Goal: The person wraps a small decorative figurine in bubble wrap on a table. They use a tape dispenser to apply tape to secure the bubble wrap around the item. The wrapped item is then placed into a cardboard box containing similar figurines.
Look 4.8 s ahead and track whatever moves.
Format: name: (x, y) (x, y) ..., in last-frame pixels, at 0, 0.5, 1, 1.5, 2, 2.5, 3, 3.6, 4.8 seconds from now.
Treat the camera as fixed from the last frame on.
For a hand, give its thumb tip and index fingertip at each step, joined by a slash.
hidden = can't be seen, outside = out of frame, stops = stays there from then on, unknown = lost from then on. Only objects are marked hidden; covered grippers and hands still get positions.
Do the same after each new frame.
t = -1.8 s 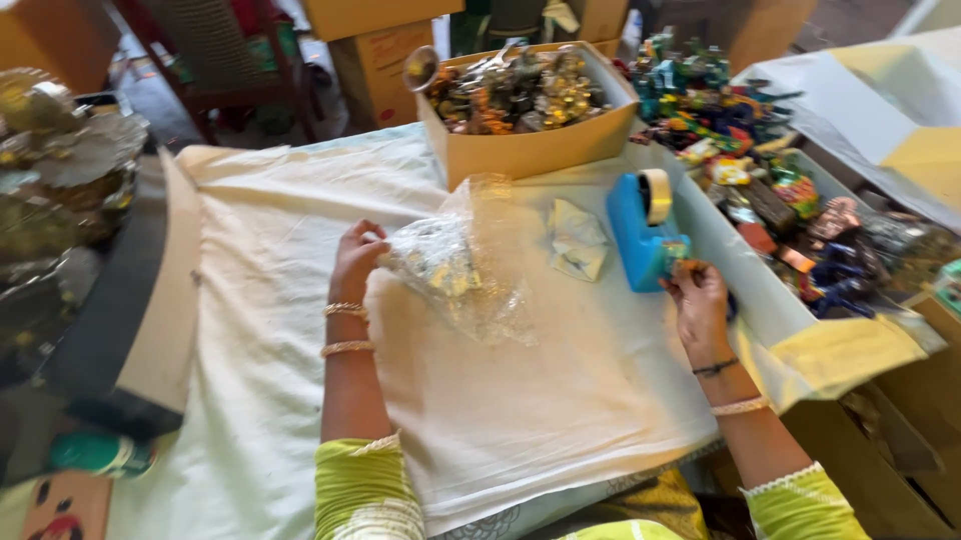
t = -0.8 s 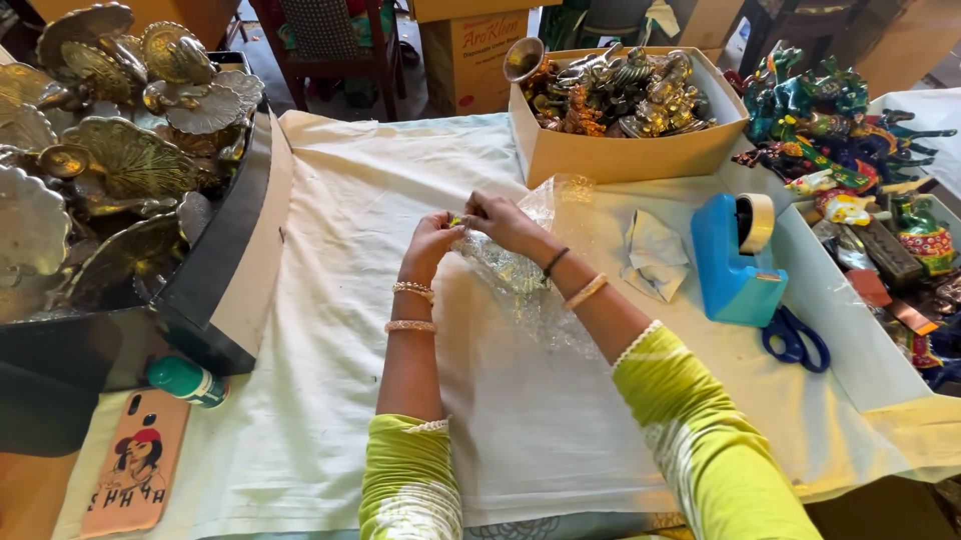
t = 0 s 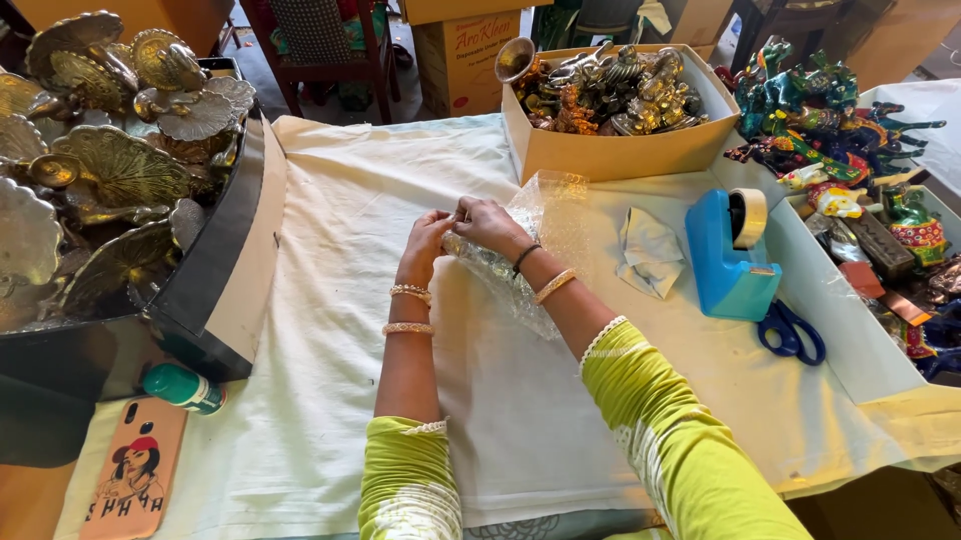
left hand: (450, 213)/(457, 216) (448, 230)/(444, 217) (442, 219)/(450, 225) (460, 233)/(456, 229) (441, 232)/(449, 244) (452, 249)/(452, 242) (452, 248)/(452, 243) (452, 244)/(450, 241) (450, 236)/(446, 238)
right hand: (453, 225)/(462, 221) (452, 240)/(456, 234) (464, 234)/(465, 236) (469, 250)/(462, 242) (477, 230)/(472, 228) (451, 249)/(451, 245) (449, 240)/(448, 237) (450, 237)/(447, 234) (464, 207)/(461, 210)

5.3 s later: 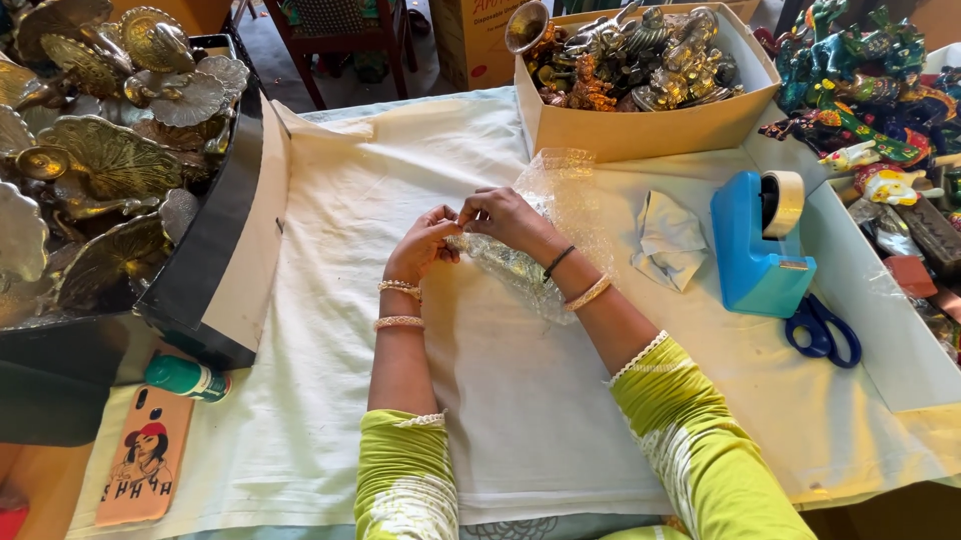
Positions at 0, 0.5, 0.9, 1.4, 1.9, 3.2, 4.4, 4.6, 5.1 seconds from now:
right hand: (463, 229)/(464, 219) (467, 226)/(472, 222) (462, 219)/(465, 217) (467, 213)/(471, 209) (467, 207)/(471, 205) (462, 213)/(463, 207) (469, 222)/(465, 211) (465, 207)/(467, 198) (559, 191)/(560, 185)

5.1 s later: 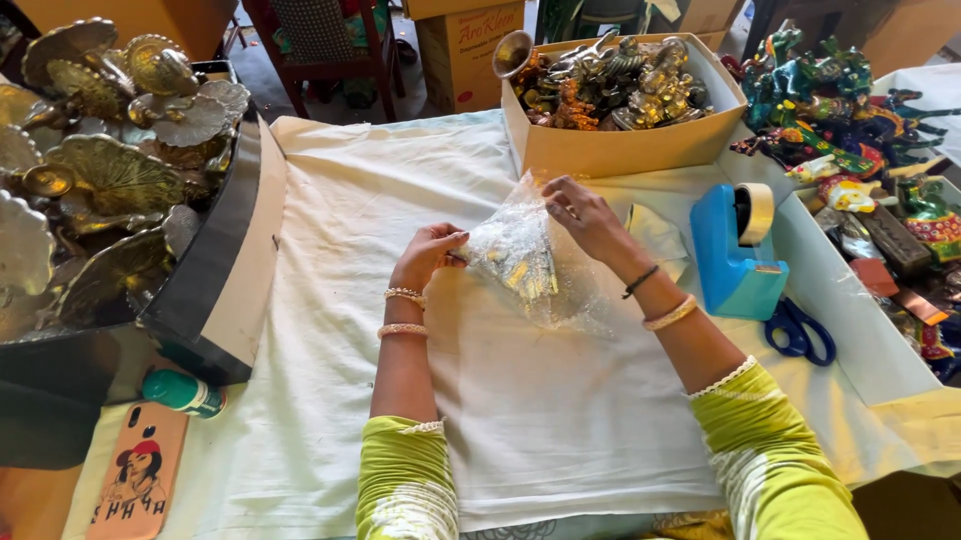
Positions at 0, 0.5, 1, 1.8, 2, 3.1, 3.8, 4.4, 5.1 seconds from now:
left hand: (465, 232)/(469, 237) (486, 240)/(471, 235) (489, 243)/(471, 240) (527, 248)/(525, 236) (524, 244)/(527, 234) (515, 242)/(504, 211) (492, 256)/(498, 218) (499, 250)/(501, 230) (502, 254)/(518, 236)
right hand: (547, 202)/(548, 197) (553, 229)/(550, 243) (528, 252)/(540, 237) (513, 211)/(517, 181) (518, 196)/(529, 184) (527, 250)/(531, 241) (517, 265)/(515, 240) (523, 263)/(517, 238) (520, 265)/(522, 248)

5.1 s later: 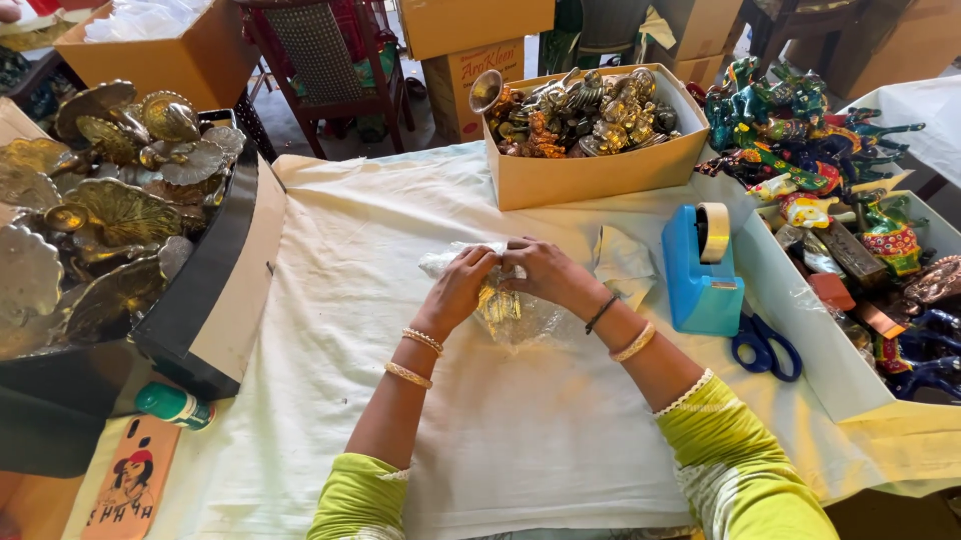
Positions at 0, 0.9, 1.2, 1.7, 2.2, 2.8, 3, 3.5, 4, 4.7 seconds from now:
right hand: (501, 288)/(503, 271) (663, 250)/(678, 242) (740, 270)/(754, 268) (729, 270)/(735, 268) (774, 275)/(788, 265) (725, 260)/(731, 269) (741, 253)/(742, 262) (727, 254)/(731, 264) (702, 261)/(722, 268) (706, 269)/(744, 264)

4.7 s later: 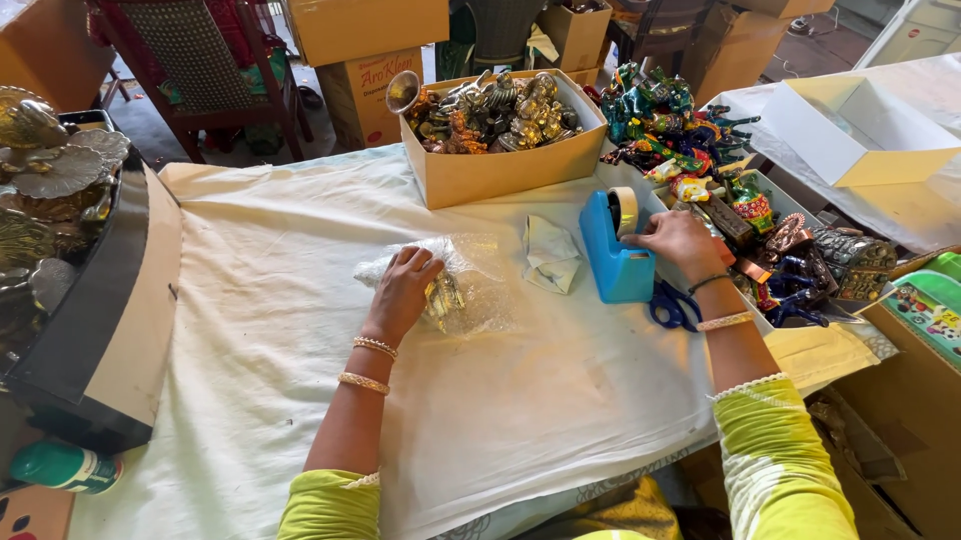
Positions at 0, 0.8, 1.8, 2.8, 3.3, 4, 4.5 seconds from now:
strip of clear tape: hidden hidden hidden hidden (642, 233) (648, 242) (646, 260)
right hand: (623, 244)/(651, 237) (619, 247)/(648, 230) (633, 246)/(643, 239) (637, 233)/(652, 220) (651, 235)/(662, 220) (655, 254)/(672, 247) (655, 275)/(665, 270)

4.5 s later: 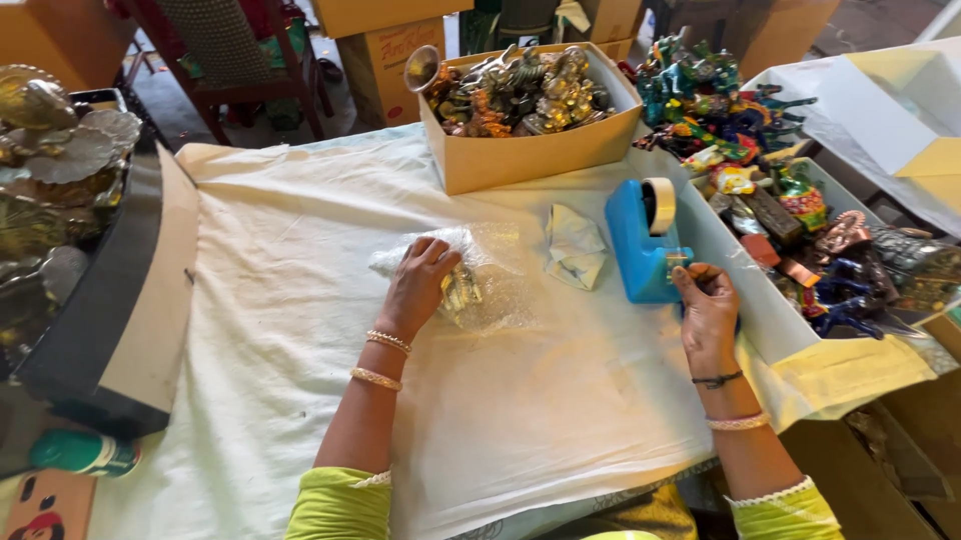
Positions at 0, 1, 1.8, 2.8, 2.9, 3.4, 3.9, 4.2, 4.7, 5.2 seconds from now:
strip of clear tape: (673, 255) (676, 272) (499, 258) (464, 247) (464, 247) (467, 251) hidden hidden hidden hidden
left hand: (439, 271)/(456, 258) (441, 271)/(457, 255) (442, 268)/(457, 254) (446, 265)/(458, 247) (445, 265)/(459, 245) (447, 265)/(459, 250) (456, 267)/(461, 254) (459, 270)/(461, 253) (459, 267)/(457, 255) (453, 282)/(458, 254)
right hand: (682, 272)/(692, 267) (675, 280)/(690, 286) (505, 260)/(517, 251) (464, 254)/(471, 241) (466, 256)/(469, 243) (469, 264)/(473, 250) (481, 262)/(475, 240) (486, 340)/(479, 300) (477, 291)/(474, 280) (475, 285)/(479, 269)

